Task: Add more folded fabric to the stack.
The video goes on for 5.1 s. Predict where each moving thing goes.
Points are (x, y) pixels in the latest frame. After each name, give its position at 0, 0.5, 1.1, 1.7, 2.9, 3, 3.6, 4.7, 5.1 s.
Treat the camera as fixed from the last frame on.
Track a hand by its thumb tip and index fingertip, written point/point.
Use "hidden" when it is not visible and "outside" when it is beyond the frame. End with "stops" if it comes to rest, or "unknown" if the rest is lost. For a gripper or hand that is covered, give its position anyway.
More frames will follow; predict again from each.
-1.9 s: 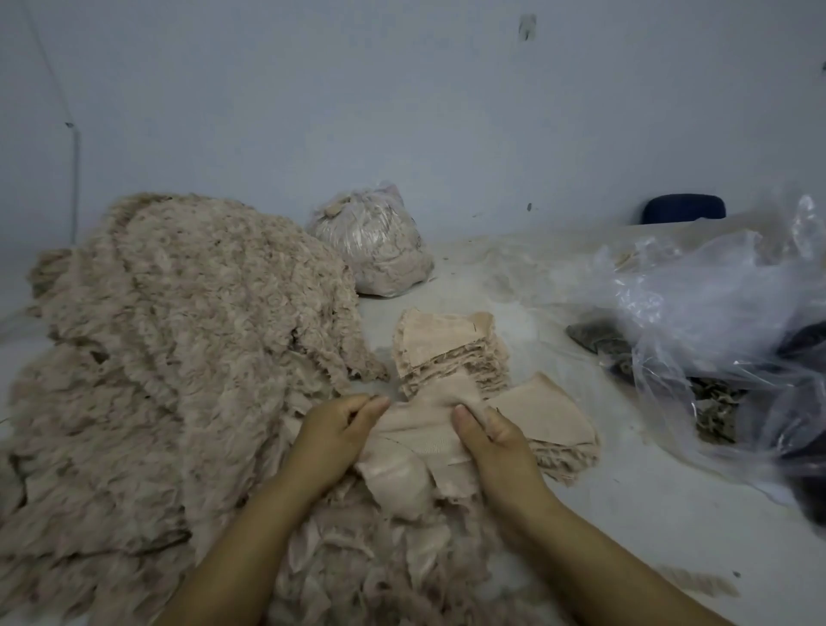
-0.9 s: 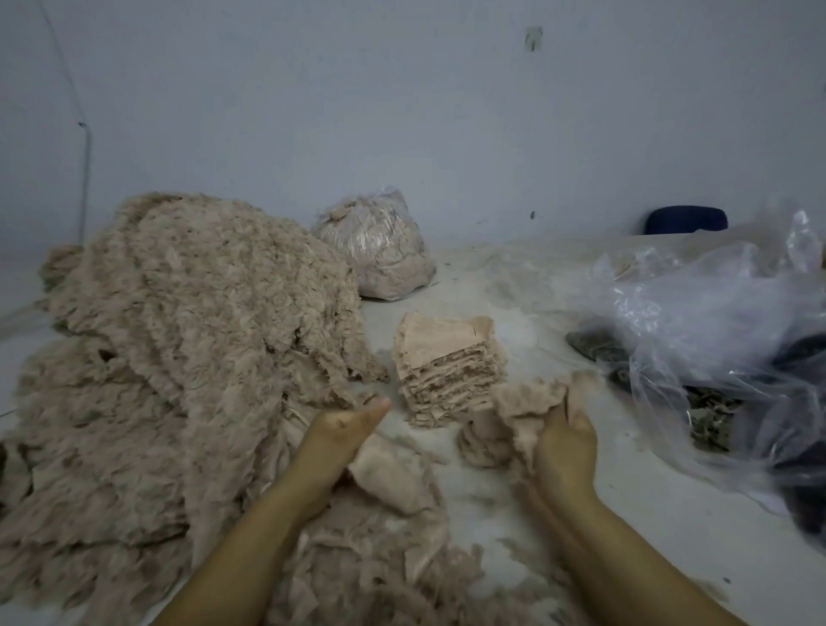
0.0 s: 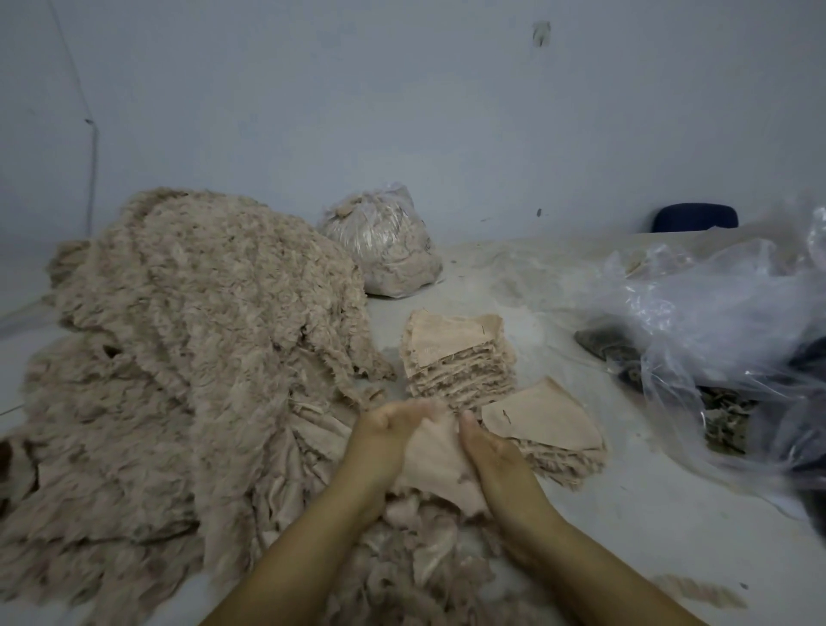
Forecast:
beige cut fabric piece: (436, 458) (413, 439) (472, 425) (532, 406) stops
bunch of beige fabric scraps: (426, 581) (426, 581) (426, 581) (426, 581) (426, 581) outside (494, 614) stops
left hand: (432, 404)/(443, 414) (409, 380)/(440, 408) (455, 388)/(447, 366) (400, 487)/(395, 474) (390, 438)/(383, 429) (368, 530)/(375, 493) (374, 514)/(388, 512) (392, 473)/(378, 446) (393, 436)/(389, 446)
right hand: (455, 413)/(425, 457) (436, 428)/(439, 403) (494, 391)/(489, 370) (467, 429)/(458, 425) (412, 522)/(401, 496) (418, 608)/(407, 583) (371, 574)/(361, 487) (450, 425)/(467, 461) (423, 427)/(403, 463)

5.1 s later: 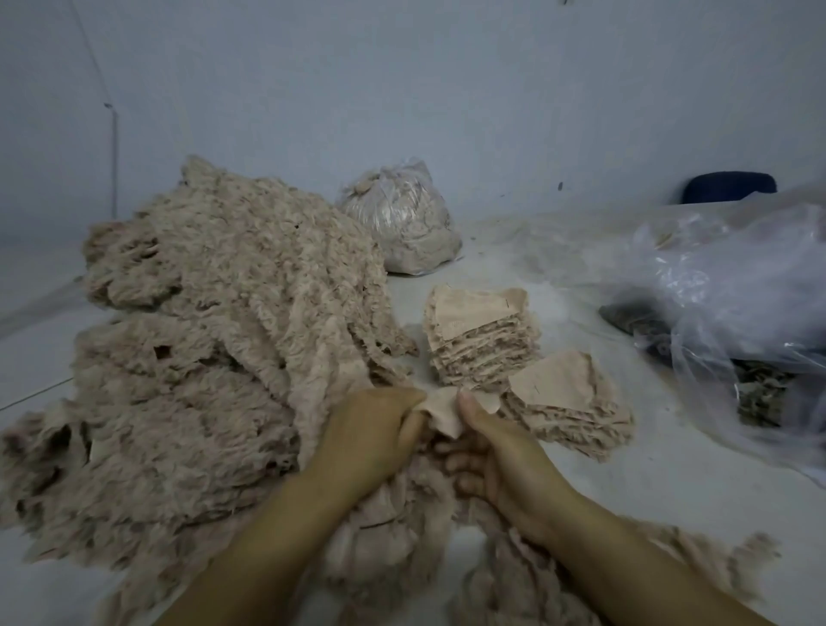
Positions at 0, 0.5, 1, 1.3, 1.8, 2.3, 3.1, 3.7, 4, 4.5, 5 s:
beige cut fabric piece: (448, 410) (485, 448) (500, 439) (496, 423) (548, 385) (538, 390) (586, 386) stops
beige cut fabric piece: hidden hidden hidden hidden hidden hidden (435, 415) (458, 416) (452, 429) (439, 431) (482, 439)
left hand: (421, 406)/(416, 417) (447, 380)/(451, 364) (446, 366)/(462, 400) (458, 376)/(452, 400) (430, 359)/(426, 393) (448, 420)/(425, 433) (397, 359)/(402, 381) (424, 369)/(421, 367) (435, 411)/(440, 409) (434, 418)/(427, 440) (444, 413)/(437, 421)
right hand: (451, 397)/(430, 433) (456, 420)/(449, 400) (476, 398)/(473, 403) (501, 381)/(512, 399) (558, 336)/(557, 348) (562, 354)/(555, 340) (466, 413)/(492, 420) (493, 403)/(497, 411) (458, 420)/(492, 421) (430, 435)/(446, 417) (498, 382)/(496, 399)

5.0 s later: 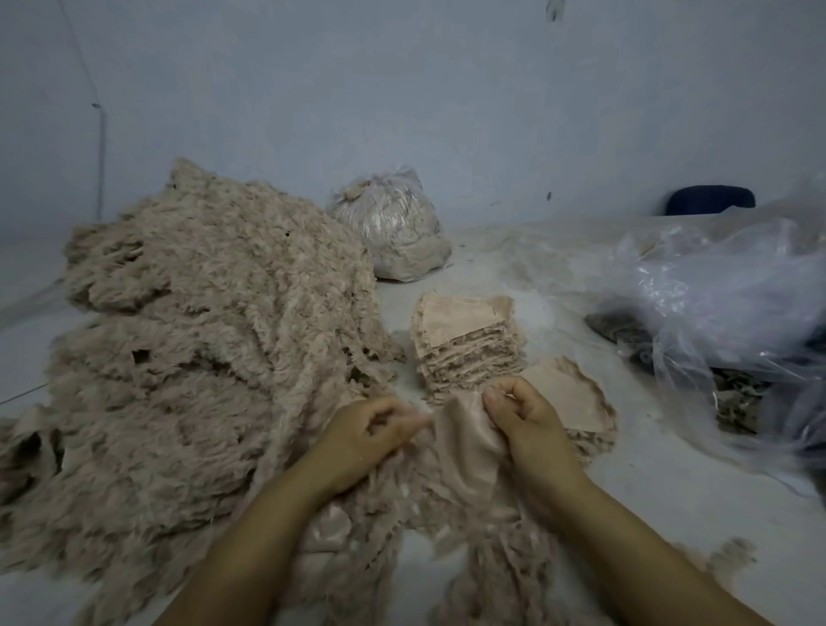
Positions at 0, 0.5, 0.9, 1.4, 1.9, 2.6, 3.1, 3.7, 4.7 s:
beige cut fabric piece: (467, 445) (456, 447) (448, 442) (483, 421) (448, 420) (484, 441) (454, 464) (498, 422) (566, 394)
beige cut fabric piece: (472, 485) (472, 485) (472, 485) (472, 485) (472, 485) (472, 485) (472, 485) (472, 485) (454, 429)
left hand: (430, 420)/(423, 427) (424, 396)/(435, 400) (437, 430)/(428, 389) (399, 378)/(408, 384) (419, 404)/(433, 402) (409, 380)/(427, 409) (417, 382)/(424, 414) (372, 381)/(374, 416) (421, 416)/(410, 443)
right hand: (484, 389)/(481, 405) (473, 419)/(475, 400) (473, 381)/(434, 431) (519, 372)/(509, 387) (470, 389)/(456, 394) (453, 414)/(474, 391) (439, 414)/(439, 435) (512, 358)/(518, 387) (477, 393)/(480, 408)

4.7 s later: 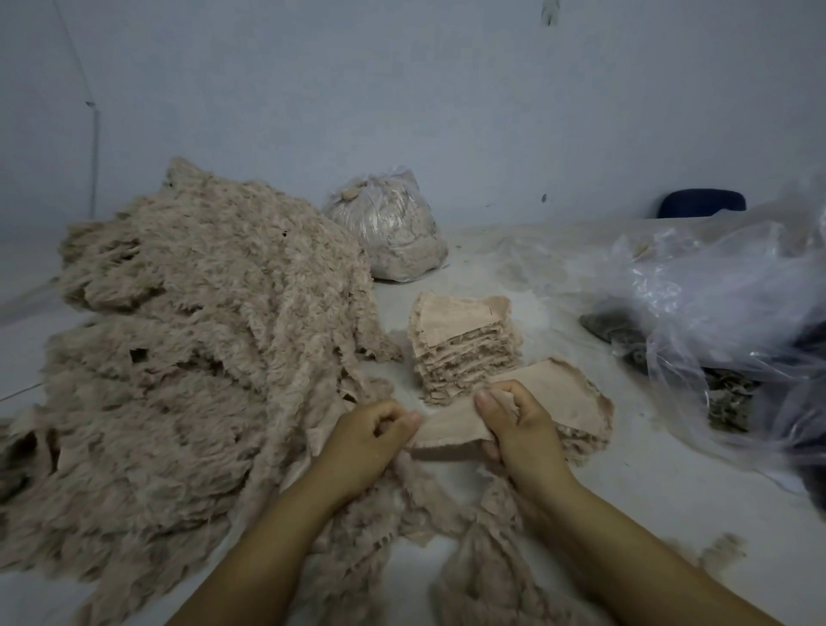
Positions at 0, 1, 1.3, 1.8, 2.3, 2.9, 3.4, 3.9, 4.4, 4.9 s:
beige cut fabric piece: (452, 426) (551, 395) stops
beige cut fabric piece: hidden hidden hidden hidden hidden (438, 451) (413, 441) (421, 445) (428, 457) (435, 454)
left hand: (418, 414)/(408, 442) (373, 432)/(383, 428) (390, 460)/(375, 463) (402, 452)/(387, 493) (396, 433)/(403, 413) (411, 437)/(392, 453) (411, 387)/(416, 411) (375, 382)/(391, 406) (437, 452)/(438, 452) (457, 478)/(447, 422)
right hand: (474, 391)/(477, 406) (448, 451)/(449, 459) (452, 437)/(460, 441) (474, 395)/(461, 432) (426, 470)/(437, 435) (466, 414)/(469, 409) (455, 418)/(461, 439) (458, 432)/(460, 440) (439, 441)/(446, 449) (438, 448)/(445, 452)

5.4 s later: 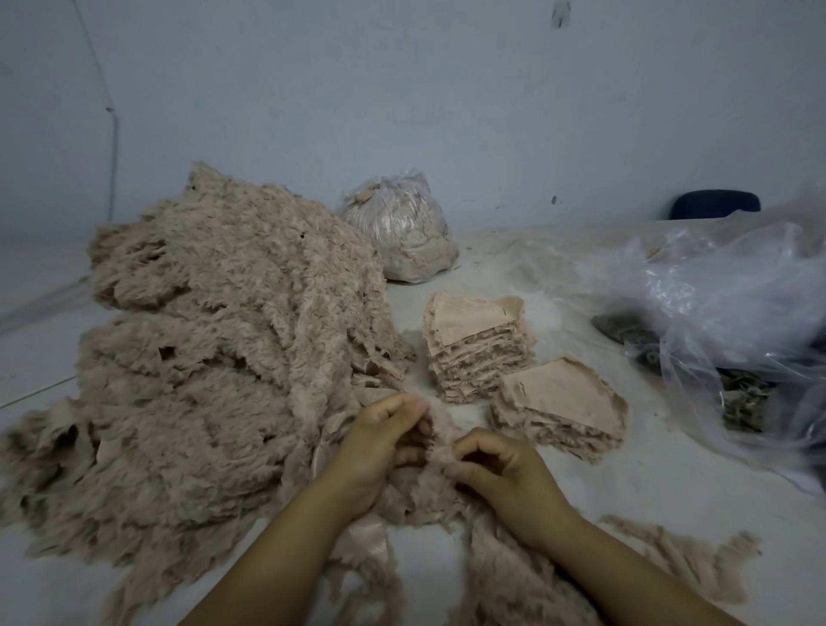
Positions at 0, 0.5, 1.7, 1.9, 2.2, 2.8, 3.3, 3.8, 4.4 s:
beige cut fabric piece: (430, 465) (443, 470) (450, 456) (446, 463) (425, 442) (424, 452) (421, 429) (402, 407) (458, 443)
left hand: (427, 403)/(434, 420) (444, 411)/(457, 412) (431, 418)/(444, 415) (456, 407)/(464, 420) (418, 393)/(435, 407) (406, 375)/(401, 410) (413, 358)/(426, 383) (406, 347)/(419, 360) (465, 365)/(461, 395)
right hand: (444, 468)/(450, 470) (457, 434)/(467, 447) (477, 412)/(483, 427) (471, 417)/(479, 433) (457, 478)/(474, 477) (462, 461)/(465, 462) (455, 426)/(480, 456) (454, 470)/(439, 422) (446, 399)/(472, 367)

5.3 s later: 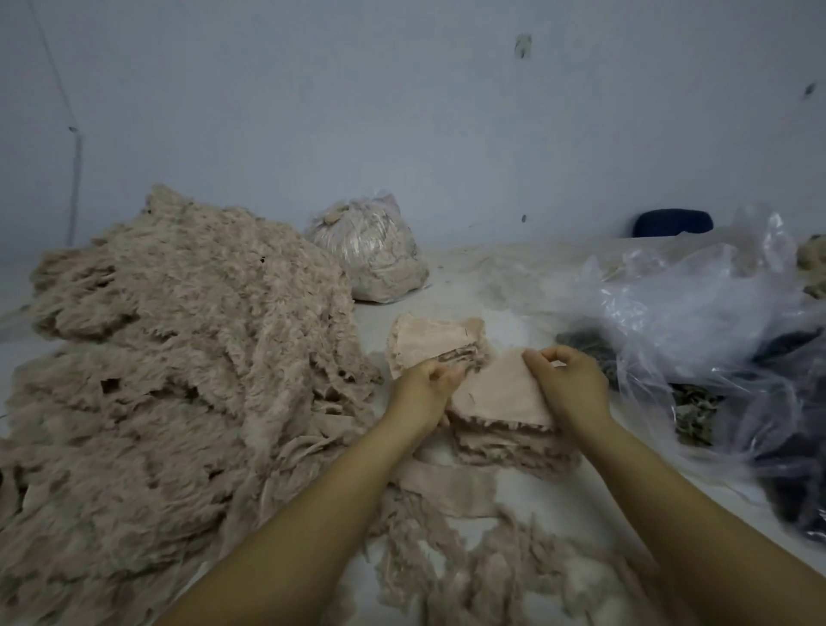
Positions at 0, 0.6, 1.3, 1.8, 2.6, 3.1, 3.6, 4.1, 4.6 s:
beige cut fabric piece: (503, 391) (518, 407) stops
beige cut fabric piece: hidden hidden (412, 457) (400, 491) (447, 446) (421, 463) (409, 476) (371, 458) (434, 447)
left hand: (461, 363)/(460, 381) (338, 516)/(345, 498) (375, 465)/(348, 478) (395, 449)/(366, 480) (448, 452)/(448, 461) (394, 420)/(415, 431) (405, 421)/(427, 426) (360, 400)/(380, 400) (403, 408)/(408, 432)
right hand: (526, 348)/(526, 364) (389, 530)/(388, 527) (450, 415)/(464, 439) (418, 441)/(434, 465) (429, 429)/(439, 424) (440, 430)/(440, 456) (442, 414)/(414, 467) (442, 432)/(432, 505) (455, 402)/(444, 424)

